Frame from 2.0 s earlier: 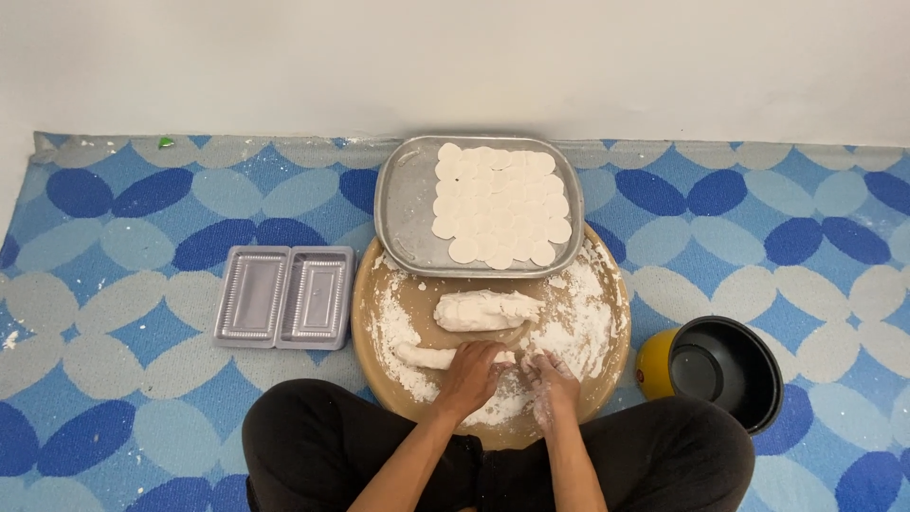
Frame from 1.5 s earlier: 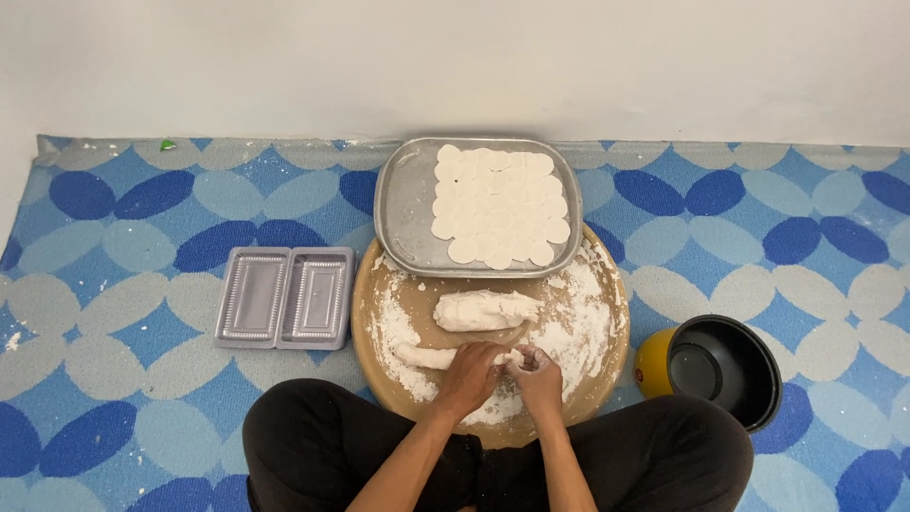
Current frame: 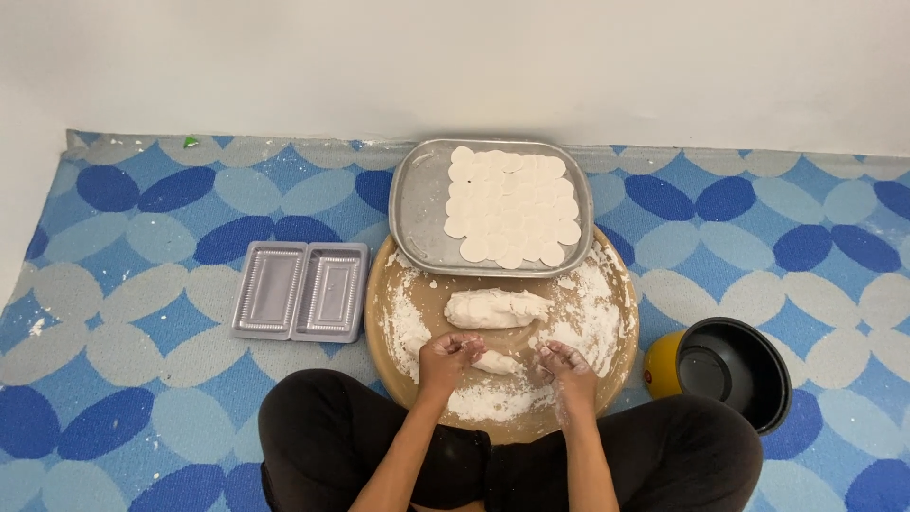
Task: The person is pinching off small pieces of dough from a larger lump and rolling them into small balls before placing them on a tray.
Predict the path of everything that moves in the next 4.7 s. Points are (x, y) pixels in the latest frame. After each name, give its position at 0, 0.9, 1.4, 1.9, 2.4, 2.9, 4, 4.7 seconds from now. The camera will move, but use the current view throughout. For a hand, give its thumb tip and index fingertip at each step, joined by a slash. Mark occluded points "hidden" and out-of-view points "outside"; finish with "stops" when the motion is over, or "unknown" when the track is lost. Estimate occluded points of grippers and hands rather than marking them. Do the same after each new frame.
small white dough piece: (543, 348) (523, 372) (551, 360) (495, 355) (492, 358) (488, 358) (493, 362) (479, 350)
left hand: (478, 346)/(476, 340) (479, 345)/(479, 349) (499, 375)/(508, 359) (490, 363)/(493, 343) (487, 356)/(491, 349) (484, 355)/(481, 340) (490, 364)/(490, 345) (479, 354)/(484, 345)
right hand: (545, 356)/(549, 344) (518, 379)/(520, 367) (538, 364)/(544, 360) (498, 376)/(501, 352) (495, 374)/(510, 338) (494, 378)/(498, 345) (492, 371)/(497, 341) (484, 376)/(481, 355)

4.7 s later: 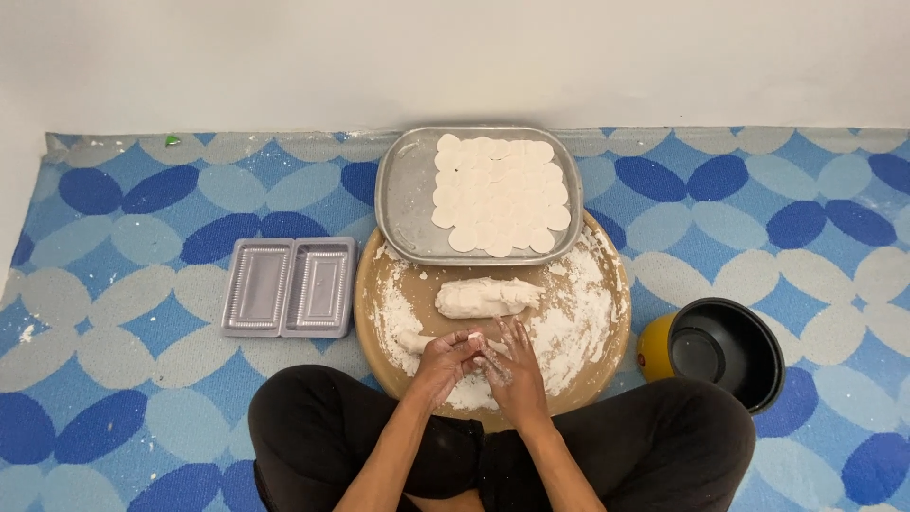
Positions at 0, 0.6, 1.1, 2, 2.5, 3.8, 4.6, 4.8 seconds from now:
small white dough piece: (475, 338) (493, 349) (479, 343) (538, 327) (521, 335) (492, 327) (495, 337) (491, 335)
left hand: (476, 343)/(480, 333) (489, 350)/(489, 349) (486, 347)/(493, 343) (482, 336)/(484, 319) (502, 344)/(496, 328) (484, 330)/(493, 325) stops
right hand: (480, 365)/(477, 344) (494, 360)/(490, 340) (483, 371)/(486, 328) (555, 322)/(543, 335) (546, 321)/(512, 323) (501, 339)/(491, 314) (504, 345)/(498, 323) (488, 352)/(489, 315)

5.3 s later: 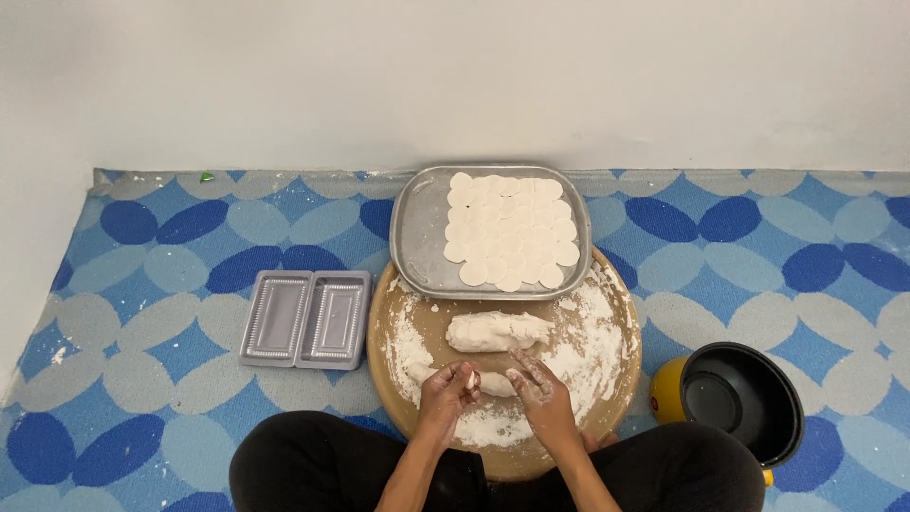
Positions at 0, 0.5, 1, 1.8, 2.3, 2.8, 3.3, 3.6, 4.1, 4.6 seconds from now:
small white dough piece: (472, 380) (475, 374) (458, 379) (465, 379) (469, 379) (473, 369) (495, 378) (494, 385) stops
left hand: (470, 368)/(476, 371) (482, 374)/(490, 366) (447, 362)/(468, 369) (433, 362)/(438, 397) (466, 364)/(479, 364) (483, 377)/(480, 355) (476, 370)/(495, 369) (485, 387)/(489, 374) stops
right hand: (511, 378)/(512, 355) (510, 374)/(508, 358) (513, 371)/(509, 359) (514, 370)/(507, 360) (515, 368)/(508, 360) (514, 368)/(510, 358) (493, 400)/(491, 360) (500, 403)/(494, 361) (491, 404)/(488, 369) (491, 417)/(489, 372)

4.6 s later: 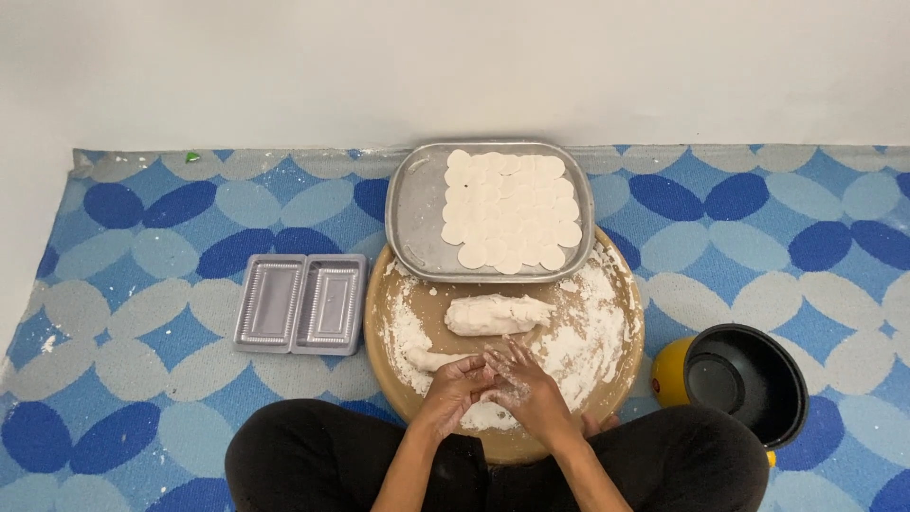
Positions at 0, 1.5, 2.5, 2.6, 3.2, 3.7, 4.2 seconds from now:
small white dough piece: (492, 373) (470, 368) (501, 402) (503, 394) hidden hidden (480, 391)
left hand: (491, 377)/(495, 361) (466, 351)/(478, 337) (455, 342)/(527, 329) (453, 340)/(520, 328) (426, 369)/(459, 325) (464, 387)/(478, 354) (426, 373)/(510, 351)
right hand: (492, 403)/(489, 358) (516, 356)/(512, 338) (548, 357)/(488, 295) (548, 365)/(502, 285) (440, 421)/(447, 336) (463, 379)/(457, 311) (479, 367)/(463, 317)

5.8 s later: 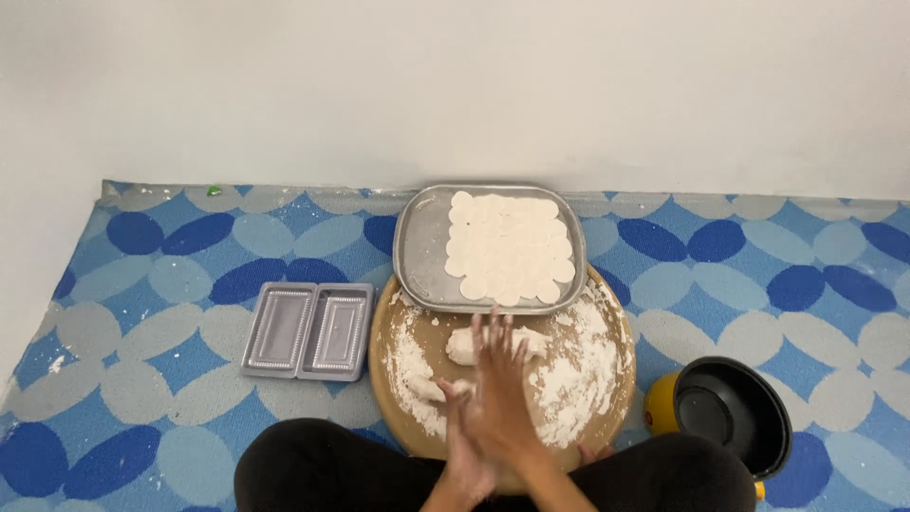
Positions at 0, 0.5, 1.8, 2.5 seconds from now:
left hand: (432, 375)/(477, 362) (430, 391)/(486, 370) (490, 394)/(498, 364) (508, 418)/(507, 377)
right hand: (441, 386)/(467, 314) (442, 445)/(444, 364) (519, 401)/(508, 386) (511, 403)/(510, 395)

